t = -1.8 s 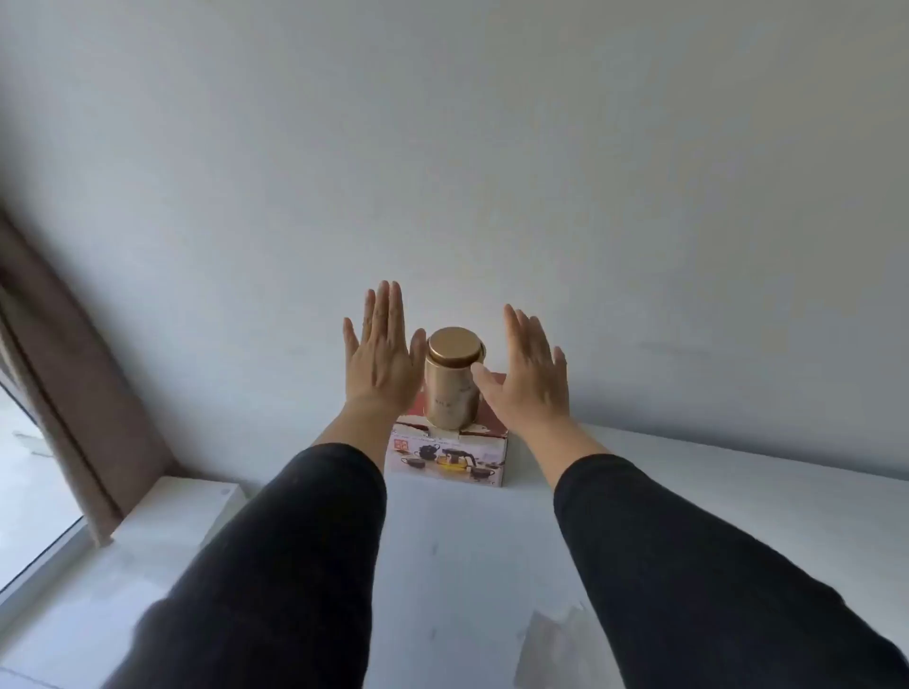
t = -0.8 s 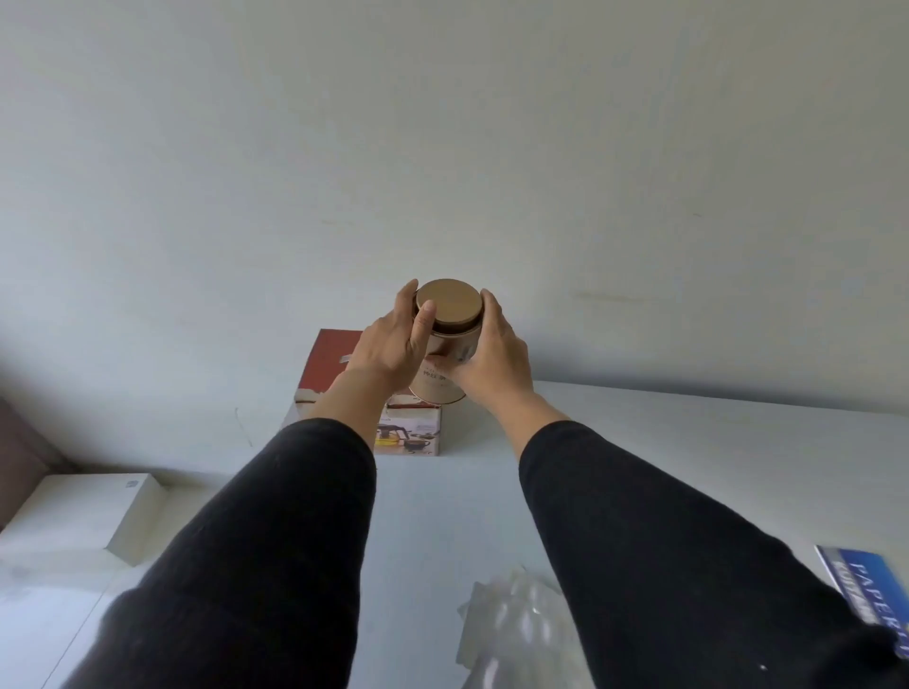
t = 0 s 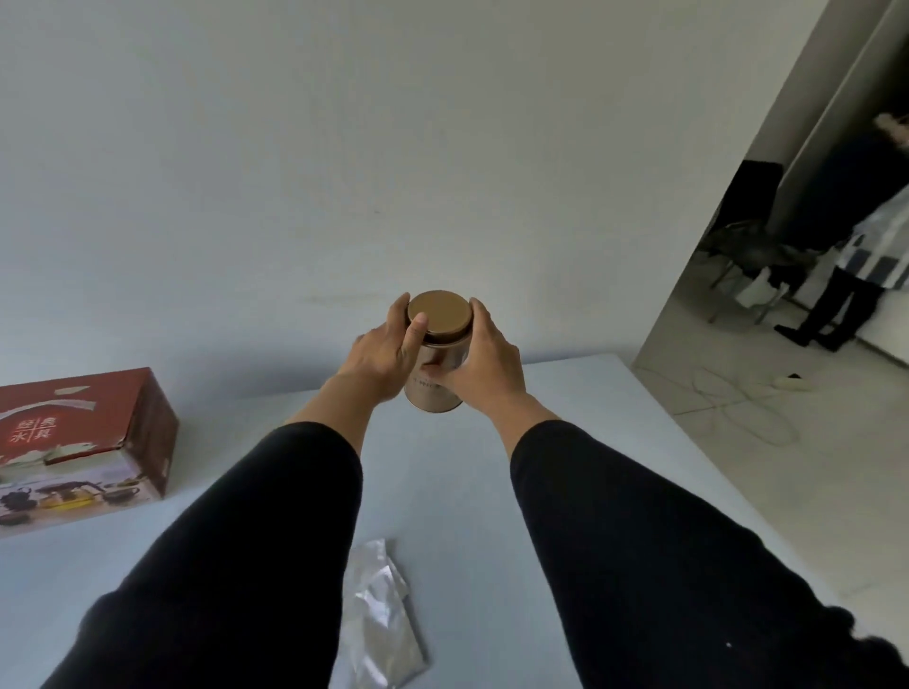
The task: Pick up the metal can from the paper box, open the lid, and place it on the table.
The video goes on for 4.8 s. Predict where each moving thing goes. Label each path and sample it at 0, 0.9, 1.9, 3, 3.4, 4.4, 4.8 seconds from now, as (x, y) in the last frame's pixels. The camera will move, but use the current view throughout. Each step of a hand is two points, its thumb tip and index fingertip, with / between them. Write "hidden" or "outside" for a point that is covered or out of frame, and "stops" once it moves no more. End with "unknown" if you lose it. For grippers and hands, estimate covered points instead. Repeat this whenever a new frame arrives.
bronze metal can: (438, 365) (522, 373) (526, 382) (524, 374) stops
round bronze can lid: (439, 314) (523, 344) (526, 352) (545, 344) (554, 382) (531, 433) (532, 432)
left hand: (422, 312)/(407, 292) (522, 342)/(501, 335) (551, 376)/(511, 347) (529, 394)/(495, 359) (538, 377)/(533, 393) (517, 429)/(512, 431) (514, 421)/(507, 424)
right hand: (417, 366)/(470, 298) (522, 377)/(537, 333) (522, 349)/(531, 334) (542, 345)/(548, 336) (549, 393)/(562, 364) (527, 442)/(545, 415) (531, 438)/(551, 403)

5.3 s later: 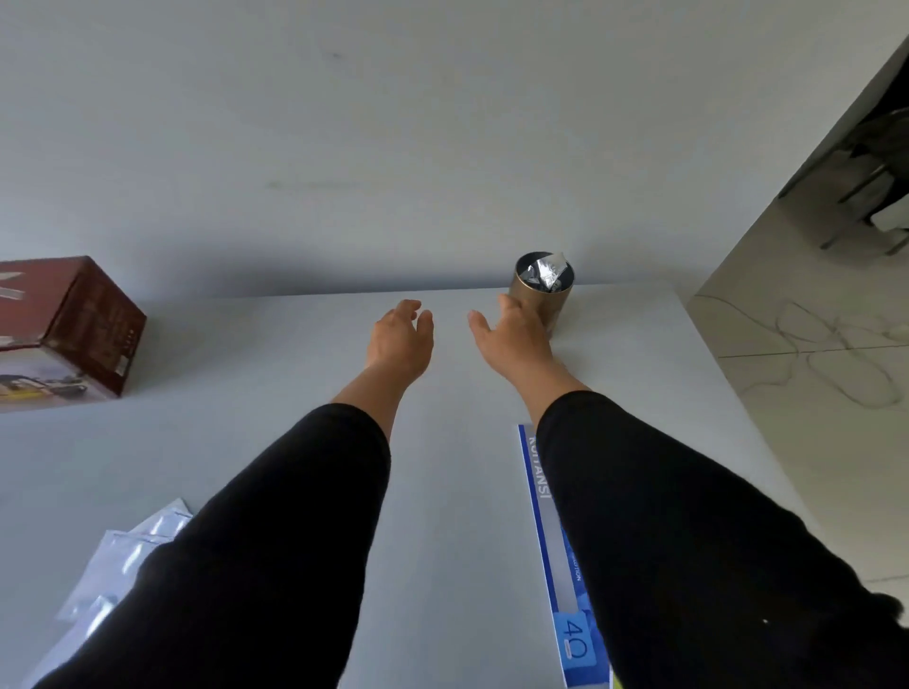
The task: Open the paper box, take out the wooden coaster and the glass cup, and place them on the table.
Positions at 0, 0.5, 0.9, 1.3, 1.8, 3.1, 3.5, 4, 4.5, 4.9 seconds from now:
red printed paper box: (63, 330) (63, 330) (63, 330) (78, 332) (115, 331) (17, 439) (10, 440) outside outside outside
left hand: (422, 307)/(414, 299) (39, 326)/(51, 307) outside outside outside outside outside outside outside outside
right hand: (473, 310)/(501, 298) (131, 325)/(202, 295) outside outside outside/(53, 321) outside outside outside outside outside

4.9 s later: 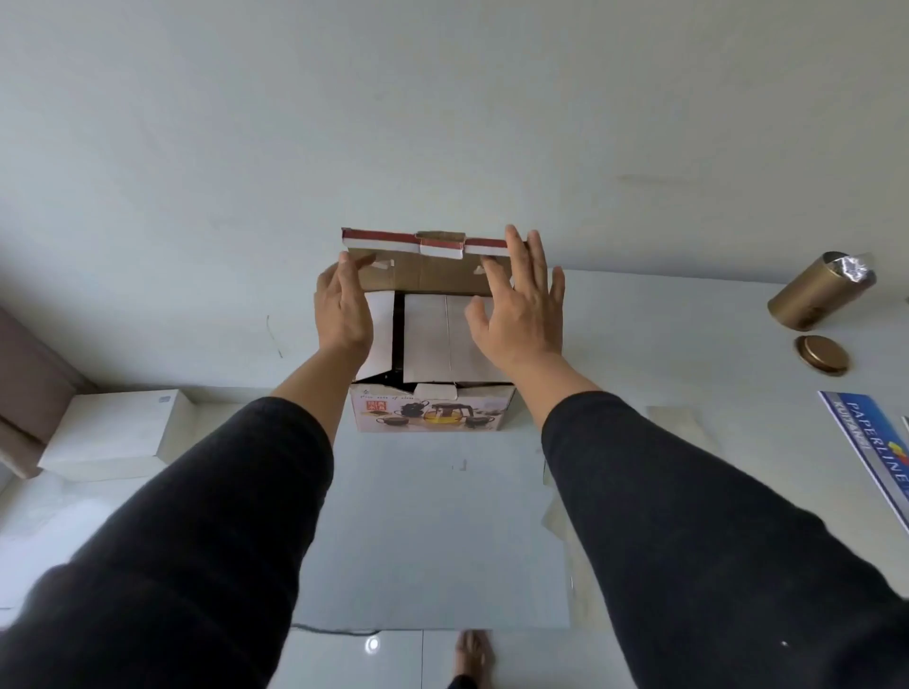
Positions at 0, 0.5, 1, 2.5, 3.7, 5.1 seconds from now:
round wooden coaster: hidden hidden hidden (412, 324) hidden (434, 308)
left hand: (338, 255)/(371, 255) (386, 259)/(396, 283) (398, 305)/(366, 271) (399, 379)/(366, 351) (414, 302)/(409, 297) (425, 299)/(411, 296)
right hand: (481, 299)/(486, 260) (468, 270)/(469, 257) (408, 309)/(433, 284) (525, 377)/(557, 373) (448, 373)/(465, 316) (448, 389)/(463, 319)

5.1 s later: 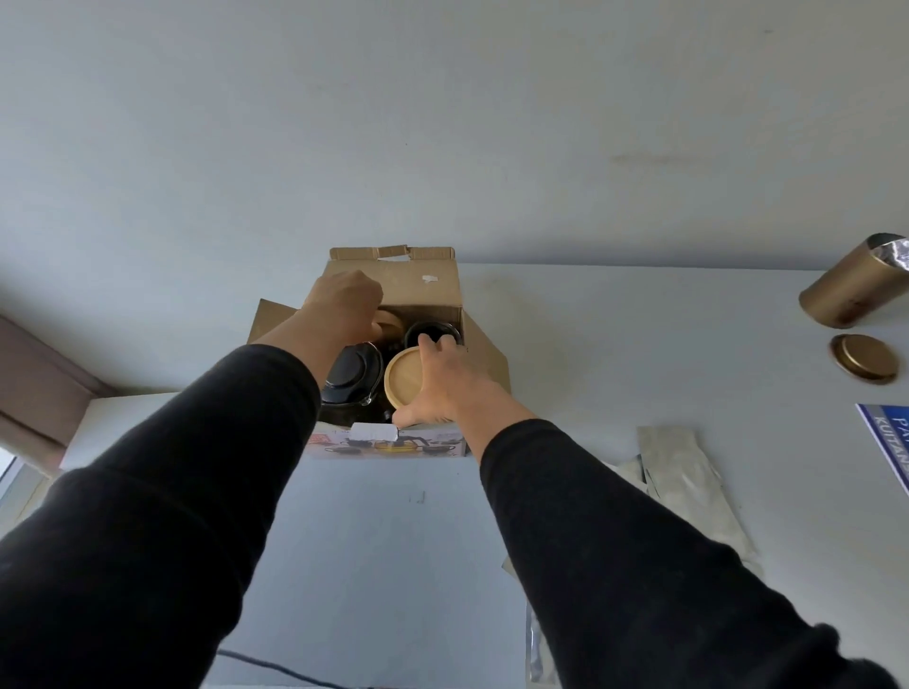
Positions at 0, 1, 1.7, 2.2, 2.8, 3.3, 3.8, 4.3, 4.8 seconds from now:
round wooden coaster: (382, 327) (469, 271) (618, 297) (613, 287) (622, 287) (633, 294) (633, 341) (636, 345) (638, 349)
round wooden coaster: (416, 381) (555, 324) (692, 303) (676, 288) (679, 290) (703, 292) (701, 347) stops
round wooden coaster: hidden (470, 275) (615, 303) (610, 293) stops
round wooden coaster: hidden (555, 330) (692, 307) (676, 291) stops
left hand: (373, 316)/(359, 313) (436, 258)/(440, 260) (589, 289)/(604, 293) (590, 278)/(581, 274) (644, 305)/(599, 254) (658, 312)/(606, 254) (659, 360)/(609, 298) (663, 362)/(609, 305) (665, 365)/(613, 308)
right hand: (394, 420)/(418, 336) (521, 361)/(574, 274) (671, 324)/(697, 280) (657, 308)/(679, 269) (661, 310)/(677, 257) (680, 312)/(704, 252) (678, 368)/(701, 310) (679, 370)/(699, 312) (685, 372)/(702, 315)

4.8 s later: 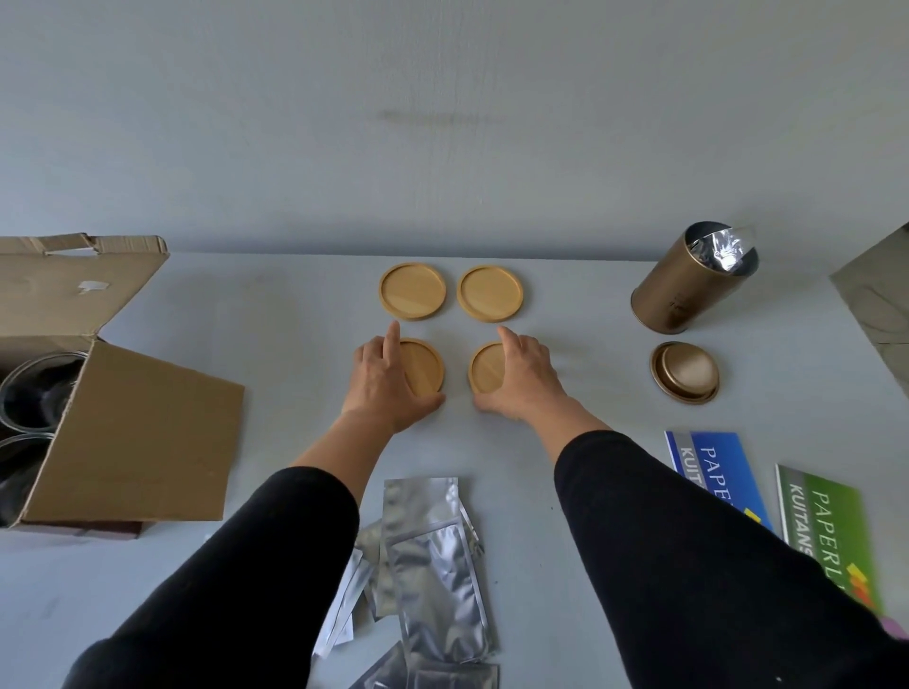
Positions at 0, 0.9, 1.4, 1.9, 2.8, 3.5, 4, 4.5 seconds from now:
glass cup with black handle: (17, 476) (17, 476) (17, 476) (17, 476) (20, 468) outside (189, 340) (398, 286)
glass cup with black handle: (41, 393) (41, 393) (41, 393) (41, 393) (61, 382) outside (380, 315) (514, 287)
left hand: (445, 391)/(388, 317) (150, 306)/(36, 222) outside outside outside outside (110, 296)/(98, 296) (364, 266)/(351, 272)
right hand: (473, 398)/(504, 322) (267, 304)/(323, 213) outside/(16, 389) (41, 377)/(19, 354) (5, 349)/(16, 354) outside (385, 230)/(382, 243) (524, 243)/(512, 252)

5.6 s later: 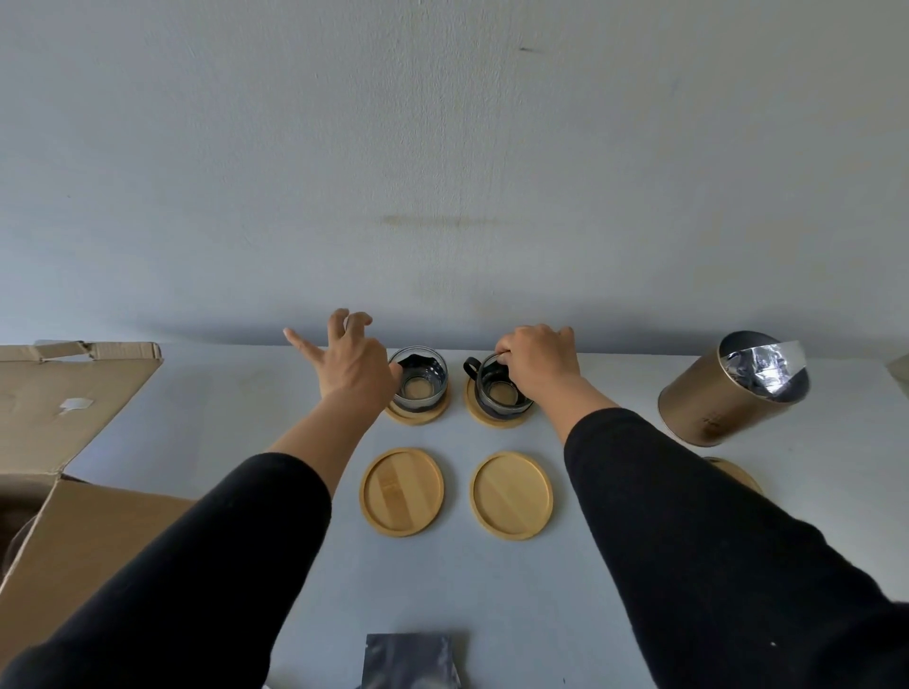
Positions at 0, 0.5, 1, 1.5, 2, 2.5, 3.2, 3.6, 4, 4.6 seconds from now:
glass cup with black handle: (17, 547) (17, 547) (17, 547) (17, 547) (17, 547) (17, 547) (44, 565) (25, 567) outside outside
left hand: (391, 365)/(377, 381) (394, 363)/(380, 375) (358, 328)/(354, 355) (95, 353)/(119, 364) outside outside outside outside outside outside
right hand: (507, 345)/(499, 351) (502, 344)/(491, 349) (501, 341)/(486, 316) (370, 333)/(361, 305) outside (28, 524)/(38, 526) (49, 566)/(61, 550) (39, 568)/(44, 556) (1, 571)/(15, 563) outside

